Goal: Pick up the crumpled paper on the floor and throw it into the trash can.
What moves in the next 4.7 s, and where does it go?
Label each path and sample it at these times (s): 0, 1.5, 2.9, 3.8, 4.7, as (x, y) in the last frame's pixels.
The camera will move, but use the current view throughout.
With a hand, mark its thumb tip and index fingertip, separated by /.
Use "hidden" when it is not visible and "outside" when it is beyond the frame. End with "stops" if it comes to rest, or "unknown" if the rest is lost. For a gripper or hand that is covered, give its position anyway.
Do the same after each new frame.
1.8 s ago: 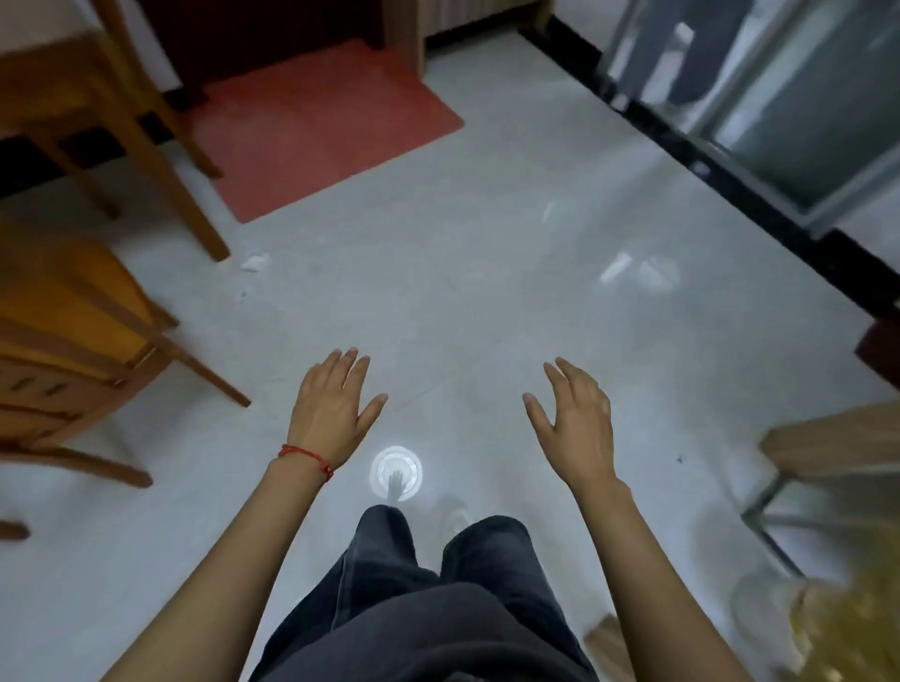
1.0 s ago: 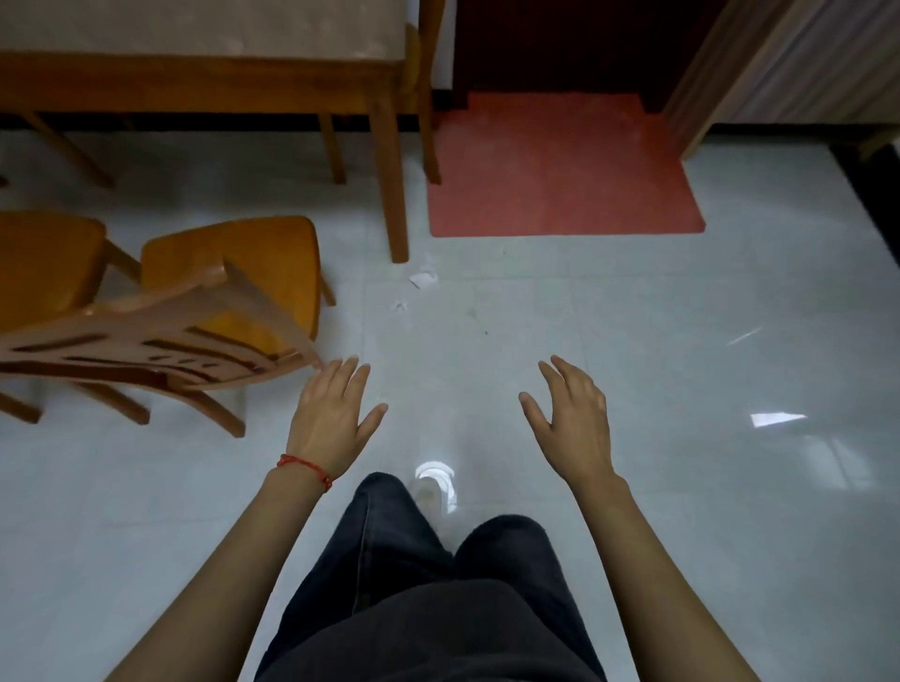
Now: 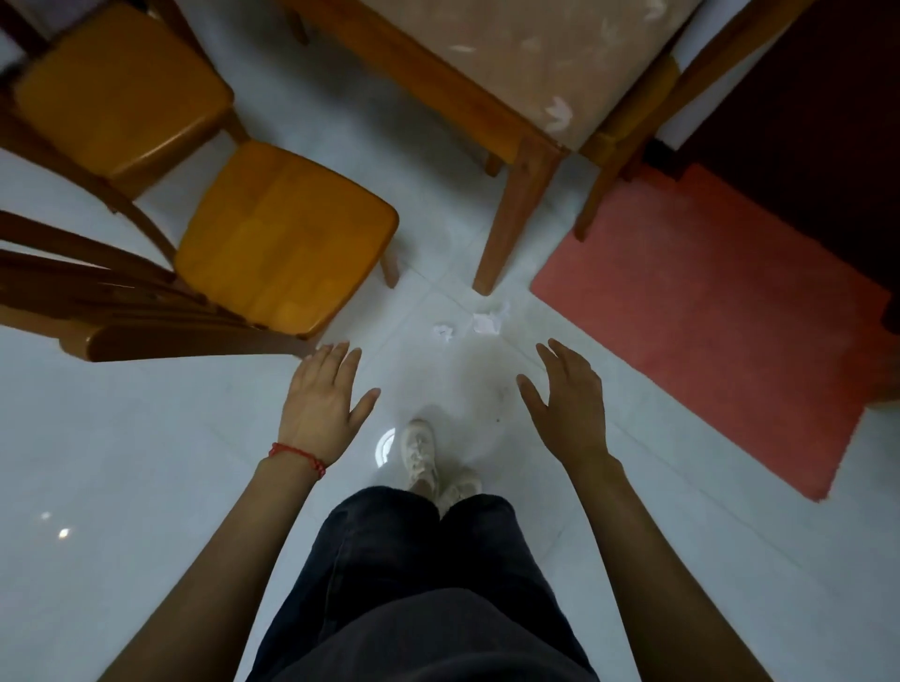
crumpled white paper: (444, 332) (444, 332) (419, 349) (418, 367) (434, 350)
small white paper ball: (363, 402) (363, 402) hidden (371, 403) (388, 392)
left hand: (374, 393)/(352, 358) (423, 359)/(405, 364) (384, 393)/(369, 397) (372, 404)/(373, 405) (388, 388)/(388, 395)
right hand: (519, 377)/(541, 346) (451, 322)/(446, 309) (412, 350)/(412, 346) (413, 370)/(411, 365) (424, 352)/(423, 347)

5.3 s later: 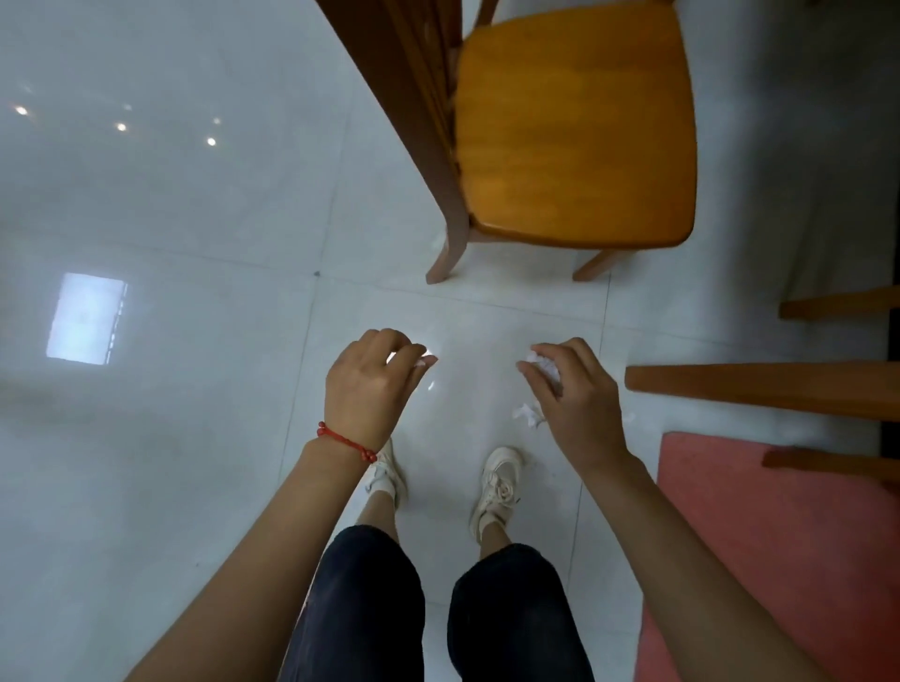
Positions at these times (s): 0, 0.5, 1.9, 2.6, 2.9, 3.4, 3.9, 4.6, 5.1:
crumpled white paper: (541, 381) (407, 335) outside outside outside outside outside outside outside
small white paper ball: (423, 356) (134, 385) outside outside outside outside outside outside outside
left hand: (426, 351)/(414, 355) (131, 367)/(140, 374) outside outside outside outside outside outside outside
right hand: (522, 361)/(534, 353) (337, 329)/(354, 302) outside outside outside outside outside outside outside

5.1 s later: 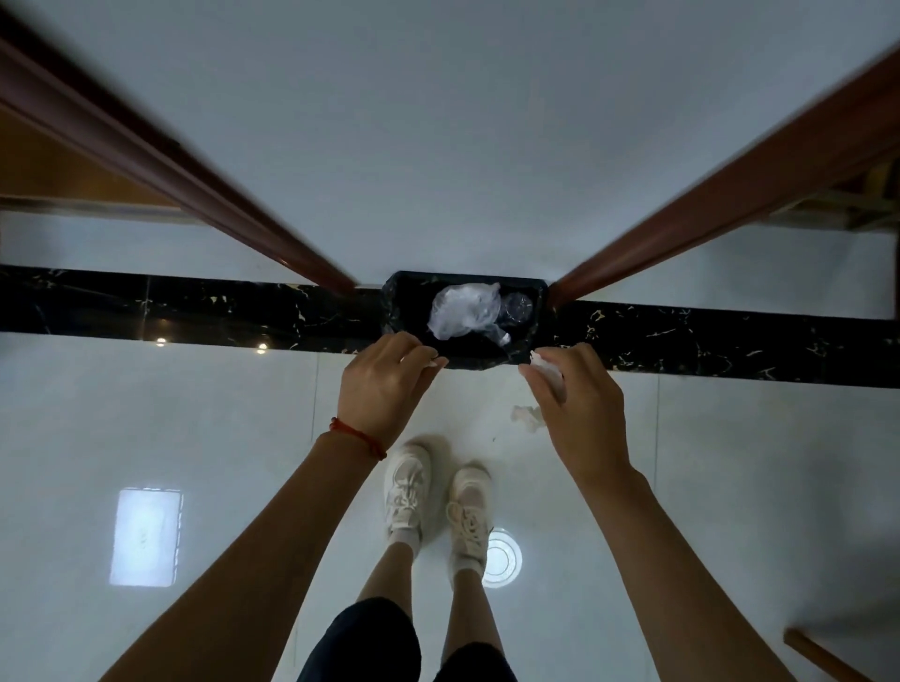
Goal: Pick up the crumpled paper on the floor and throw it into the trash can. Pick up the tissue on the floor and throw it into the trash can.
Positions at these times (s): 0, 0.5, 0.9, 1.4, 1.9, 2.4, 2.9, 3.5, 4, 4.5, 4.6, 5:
crumpled white paper: (544, 382) (538, 372) (530, 346) (475, 339) (475, 339) (475, 339) (475, 339) hidden hidden hidden hidden hidden
small white paper ball: (437, 361) (439, 337) (440, 320) hidden hidden hidden hidden hidden hidden hidden hidden hidden
left hand: (436, 358)/(426, 362) (456, 313)/(448, 303) (435, 347)/(417, 311) (416, 349)/(398, 315) (395, 422)/(369, 357) outside/(361, 488) outside/(646, 504) unknown
right hand: (524, 368)/(537, 352) (514, 351)/(525, 340) (504, 325)/(517, 318) (491, 307)/(519, 286) (539, 382)/(577, 338) outside outside unknown

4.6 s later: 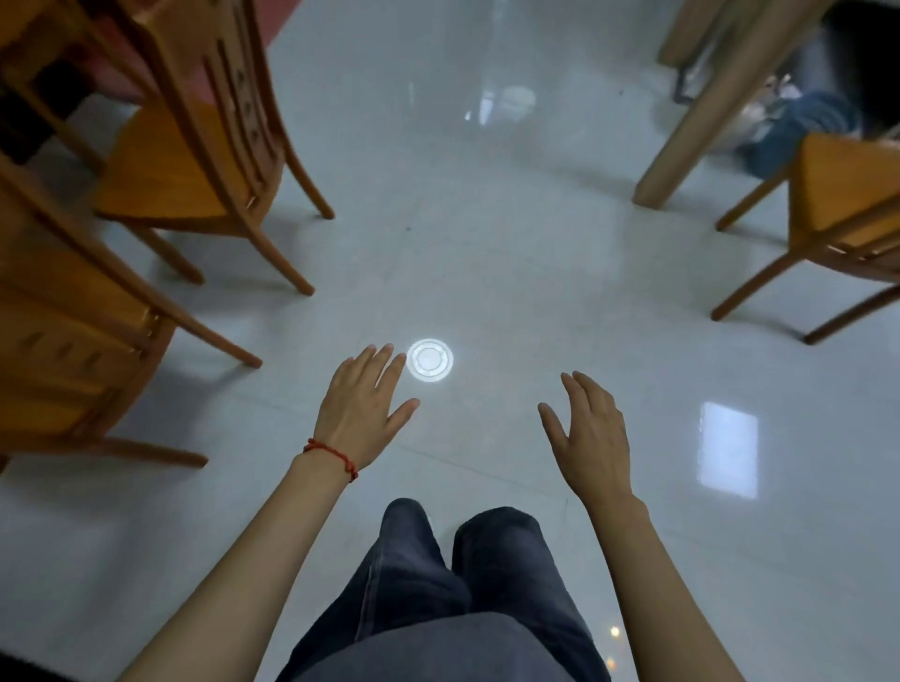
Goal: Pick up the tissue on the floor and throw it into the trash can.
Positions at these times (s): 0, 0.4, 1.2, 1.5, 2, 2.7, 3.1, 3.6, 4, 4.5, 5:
left hand: (409, 403)/(393, 360) (490, 284)/(481, 250) (566, 33)/(556, 9) outside outside outside outside outside outside outside outside
right hand: (544, 406)/(565, 379) (619, 303)/(640, 287) (678, 46)/(695, 38) outside outside outside outside outside outside outside outside

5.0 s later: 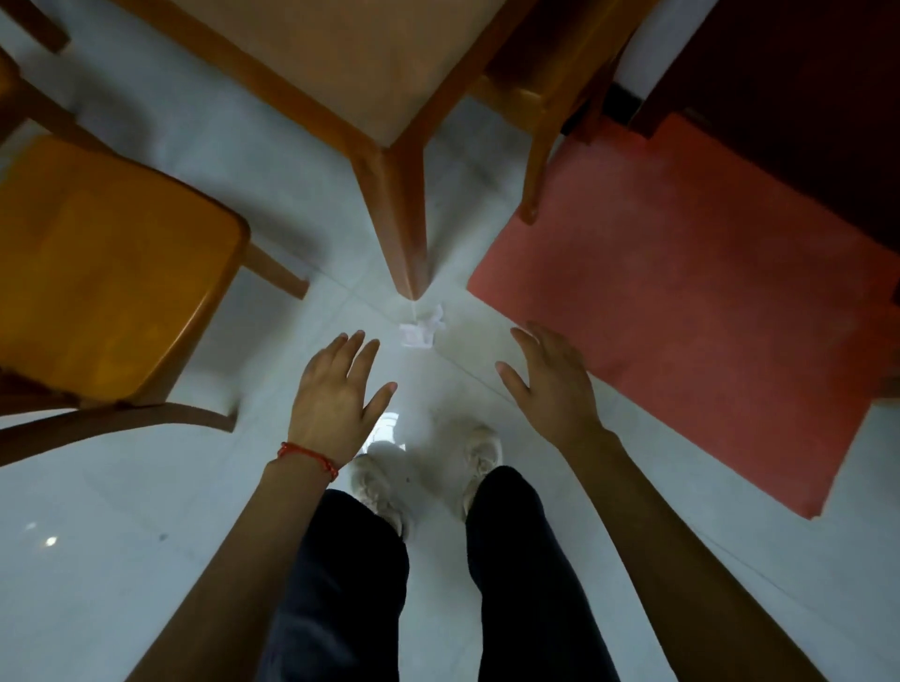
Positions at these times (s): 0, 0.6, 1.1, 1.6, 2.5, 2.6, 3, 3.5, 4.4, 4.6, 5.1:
folded square white tissue: (416, 336) (416, 336) (416, 336) (416, 336) (425, 334) (422, 334) (421, 349) (410, 372) (225, 473) (127, 582) outside
torn wrinkled white tissue: (435, 321) (435, 321) (435, 321) (433, 322) (456, 327) (455, 328) (458, 334) (457, 349) (339, 366) (255, 426) outside
left hand: (400, 370)/(370, 350) (406, 351)/(395, 332) (406, 343)/(394, 330) (411, 352)/(400, 340) (422, 335)/(410, 321) (418, 336)/(410, 326) (418, 351)/(413, 345) (404, 373)/(400, 363) (219, 484)/(200, 463) (128, 598)/(98, 582) outside
right hand: (501, 362)/(518, 329) (459, 330)/(461, 310) (433, 318)/(434, 304) (434, 323)/(437, 318) (461, 328)/(462, 328) (461, 328)/(461, 329) (461, 334)/(462, 332) (464, 351)/(466, 350) (355, 371)/(357, 367) (275, 427)/(277, 413) outside

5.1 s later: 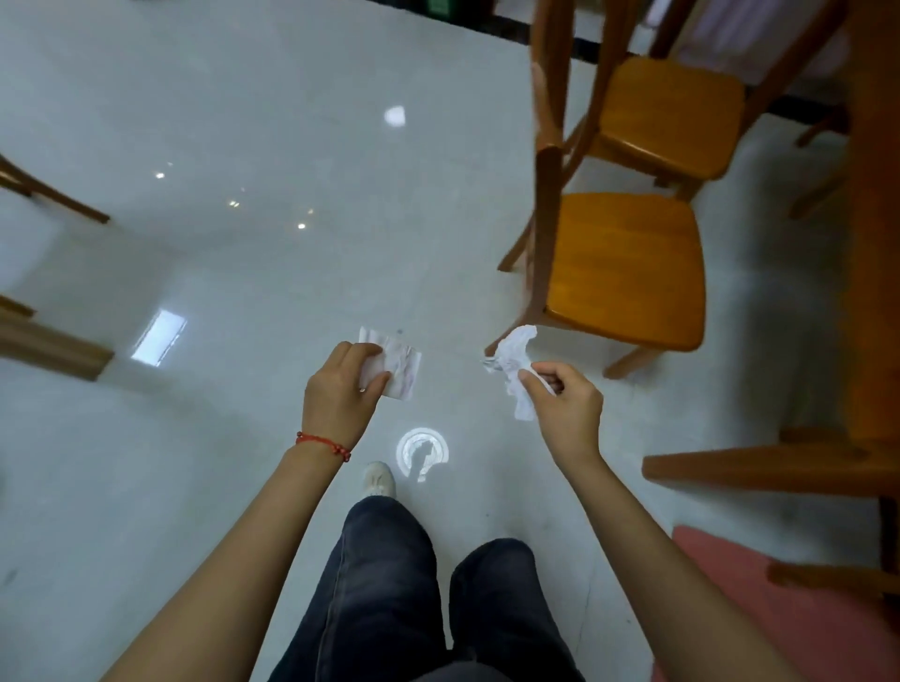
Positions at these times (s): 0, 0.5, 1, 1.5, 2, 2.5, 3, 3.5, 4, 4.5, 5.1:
folded square white tissue: (390, 364) (200, 282) (229, 134) (228, 12) outside outside outside outside outside outside outside
torn wrinkled white tissue: (516, 363) (346, 257) (364, 120) (344, 10) outside outside outside outside outside outside outside
left hand: (382, 374)/(376, 354) (202, 293)/(190, 276) (235, 148)/(225, 133) (230, 25)/(222, 11) outside outside outside outside outside outside outside
right hand: (522, 373)/(527, 370) (358, 261)/(363, 258) (372, 124)/(378, 125) (353, 16)/(358, 18) outside outside outside outside outside outside outside

